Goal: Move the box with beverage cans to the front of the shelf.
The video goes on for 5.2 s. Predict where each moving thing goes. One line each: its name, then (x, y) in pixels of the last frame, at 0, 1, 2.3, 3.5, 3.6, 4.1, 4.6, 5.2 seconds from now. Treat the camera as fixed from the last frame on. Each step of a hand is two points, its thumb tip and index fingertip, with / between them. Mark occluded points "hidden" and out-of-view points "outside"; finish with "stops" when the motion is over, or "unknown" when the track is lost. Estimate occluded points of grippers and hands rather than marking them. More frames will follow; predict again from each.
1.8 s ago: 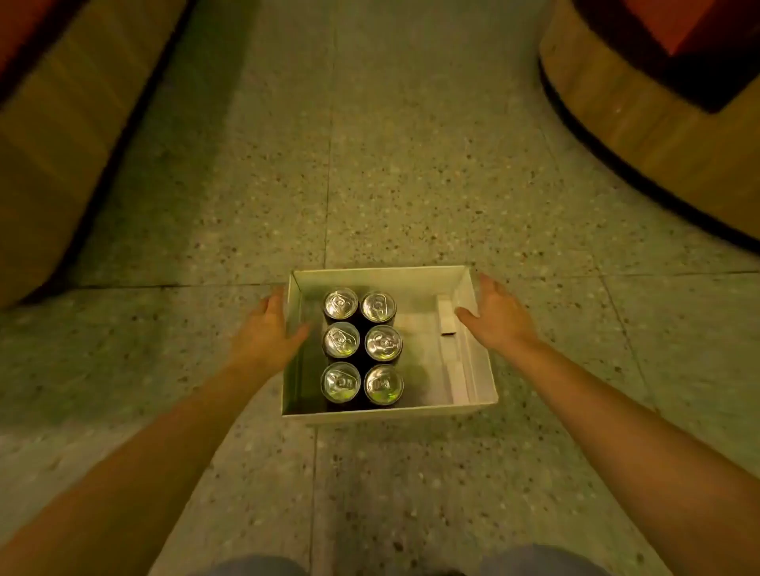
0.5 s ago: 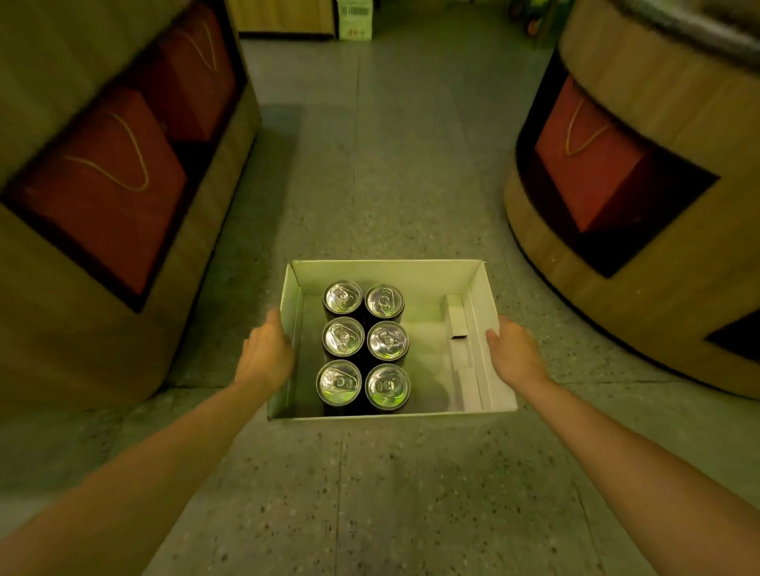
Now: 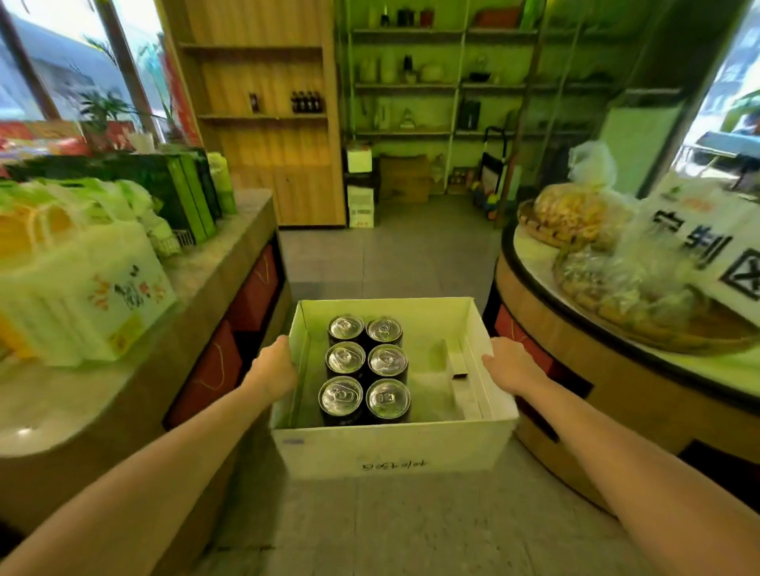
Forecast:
white cardboard box: (392, 386) (379, 276) (355, 155) (290, 134) (279, 134) (253, 136) (242, 138) (243, 162)
black Pepsi can: (346, 331) (342, 232) (335, 140) (272, 129) (261, 129) (238, 133) (231, 138) (238, 161)
black Pepsi can: (384, 334) (373, 233) (349, 139) (282, 127) (271, 127) (247, 131) (240, 137) (245, 161)
black Pepsi can: (346, 362) (342, 250) (336, 146) (276, 134) (265, 135) (241, 138) (233, 141) (235, 162)
black Pepsi can: (387, 365) (376, 250) (352, 144) (287, 130) (276, 131) (251, 134) (241, 138) (242, 162)
black Pepsi can: (341, 403) (341, 269) (338, 151) (281, 139) (270, 139) (244, 141) (234, 143) (231, 163)
black Pepsi can: (388, 404) (378, 269) (353, 149) (292, 134) (280, 135) (254, 137) (242, 140) (239, 164)
left hand: (301, 363)/(292, 352) (296, 256)/(296, 250) (316, 148)/(315, 148) (261, 133)/(259, 133) (252, 135)/(249, 134) (227, 136)/(225, 135) (220, 141)/(218, 140) (227, 164)/(228, 162)
right hand: (487, 353)/(483, 359) (458, 249)/(461, 251) (386, 143)/(387, 147) (305, 126)/(303, 128) (295, 127)/(293, 129) (269, 131)/(268, 132) (260, 137)/(261, 137) (261, 162)/(265, 162)

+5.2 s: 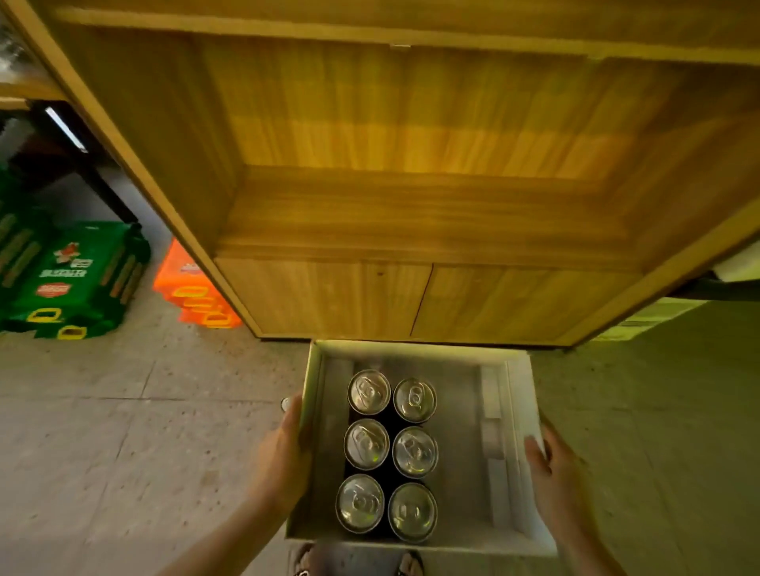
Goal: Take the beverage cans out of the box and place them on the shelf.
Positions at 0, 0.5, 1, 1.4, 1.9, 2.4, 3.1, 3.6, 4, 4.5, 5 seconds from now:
white cardboard box: (420, 447) (405, 448) (393, 439) (393, 433) (393, 429) (393, 431) (393, 431) (393, 431) (393, 431) hidden hidden
black Pepsi can: (369, 397) (374, 427) (373, 417) (373, 413) (373, 409) (373, 412) (374, 405) (376, 403) (375, 368) (367, 184) outside
black Pepsi can: (414, 404) (403, 430) (391, 420) (391, 416) (391, 412) (390, 414) (392, 408) (393, 406) (403, 369) (441, 197) outside
black Pepsi can: (367, 447) (373, 459) (372, 438) (373, 433) (372, 428) (373, 429) (373, 429) (373, 429) (373, 429) hidden hidden
black Pepsi can: (414, 455) (403, 462) (391, 441) (391, 435) (391, 432) (391, 432) (391, 432) (391, 432) (391, 432) hidden hidden
black Pepsi can: (361, 507) (370, 485) (369, 461) (371, 454) (371, 450) (371, 450) (371, 450) (371, 450) (371, 450) hidden hidden
black Pepsi can: (412, 514) (401, 487) (390, 463) (390, 456) (390, 452) (390, 453) (390, 453) (390, 453) (390, 453) hidden hidden
left hand: (312, 433)/(307, 389) (338, 440)/(331, 411) (344, 431)/(346, 412) (348, 426)/(349, 410) (352, 423)/(349, 407) (360, 415)/(365, 395) (376, 415)/(377, 393) (381, 412)/(380, 391) (382, 374)/(386, 353) (402, 172)/(403, 116) outside
right hand: (525, 440)/(529, 414) (461, 445)/(479, 444) (441, 435)/(445, 425) (435, 428)/(437, 420) (433, 426)/(437, 417) (410, 416)/(407, 402) (386, 417)/(388, 395) (387, 411)/(392, 392) (393, 369)/(401, 341) (413, 170)/(434, 128) outside

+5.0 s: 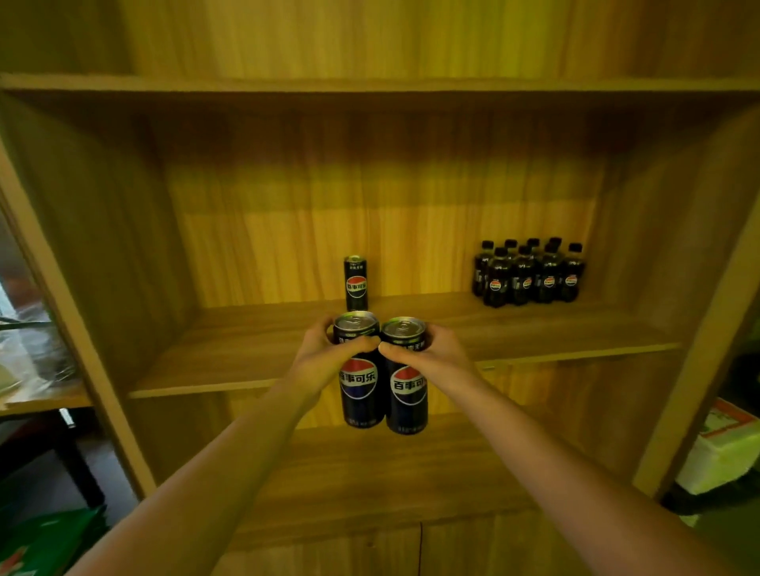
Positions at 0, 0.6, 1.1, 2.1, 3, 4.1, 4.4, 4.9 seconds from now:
black Pepsi can: (360, 369) (356, 307) (360, 311) (359, 300) (357, 284) stops
black Pepsi can: (405, 375) (391, 306) (390, 309) (384, 297) (382, 281) stops
left hand: (380, 340)/(355, 313) (371, 289)/(354, 276) (376, 295)/(359, 281) (369, 320)/(340, 303) (348, 328)/(322, 290) outside outside outside
right hand: (375, 349)/(391, 330) (373, 288)/(384, 280) (373, 294)/(385, 285) (377, 317)/(393, 314) (367, 335)/(383, 298) outside outside outside

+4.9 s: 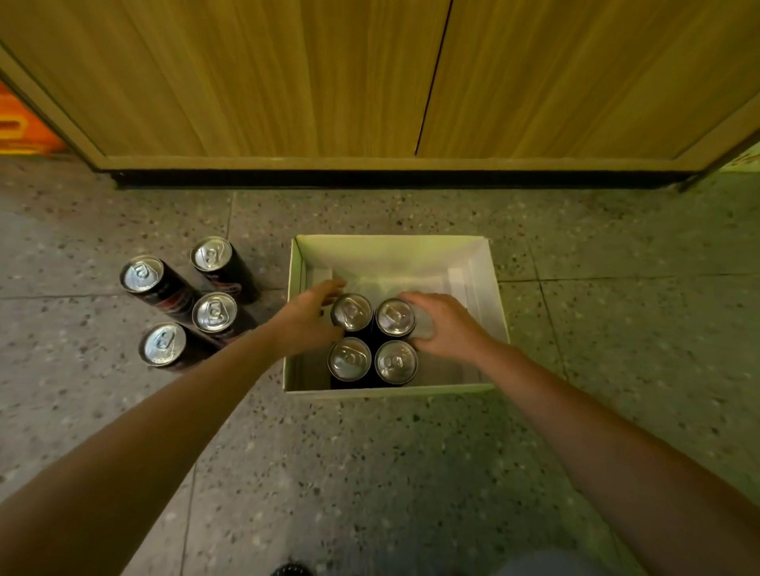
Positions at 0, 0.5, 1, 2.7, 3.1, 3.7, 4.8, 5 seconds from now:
black Pepsi can: (353, 316) (356, 312) (357, 291) hidden hidden hidden hidden hidden
black Pepsi can: (395, 321) (398, 312) (401, 295) hidden hidden hidden hidden hidden
left hand: (344, 335)/(344, 285) (369, 335)/(360, 294) (382, 301)/(363, 265) unknown
right hand: (403, 344)/(395, 296) (393, 336)/(391, 292) (382, 306)/(391, 267) unknown

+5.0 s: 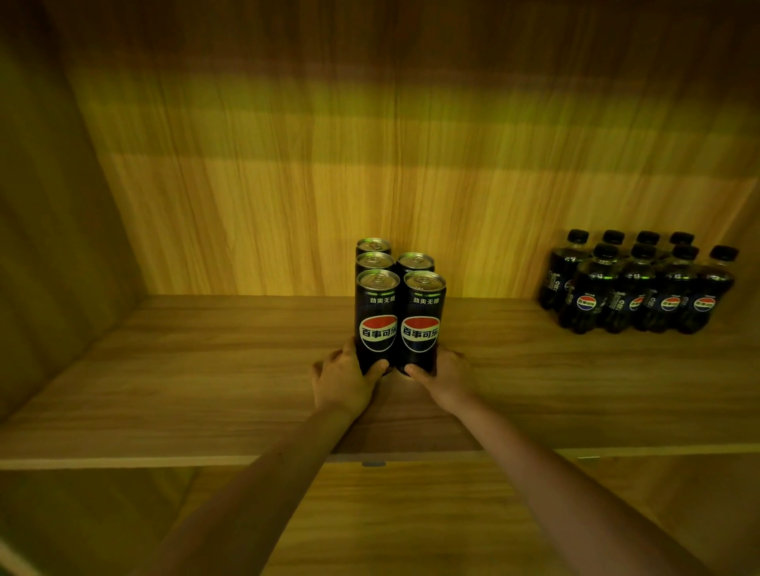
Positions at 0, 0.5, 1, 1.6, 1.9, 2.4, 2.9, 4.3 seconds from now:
black Pepsi can: (378, 323) (377, 298) stops
black Pepsi can: (422, 324) (422, 298) stops
left hand: (383, 355)/(358, 337) (379, 379)/(338, 340) (357, 471)/(304, 387) outside outside outside outside outside
right hand: (402, 367)/(420, 351) (417, 369)/(449, 345) (428, 436)/(459, 380) outside outside outside outside outside

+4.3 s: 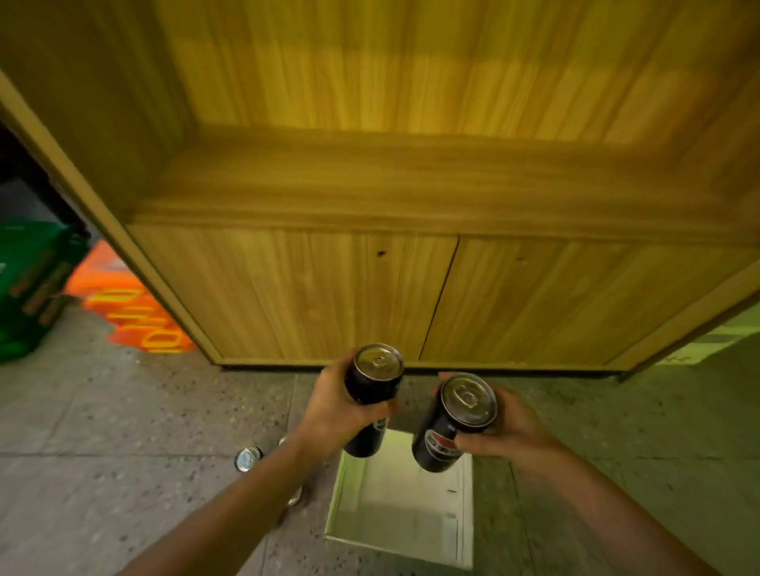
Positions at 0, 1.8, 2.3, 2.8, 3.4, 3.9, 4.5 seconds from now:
black Pepsi can: (372, 400) hidden outside outside outside outside outside
black Pepsi can: (454, 422) hidden outside outside outside outside outside

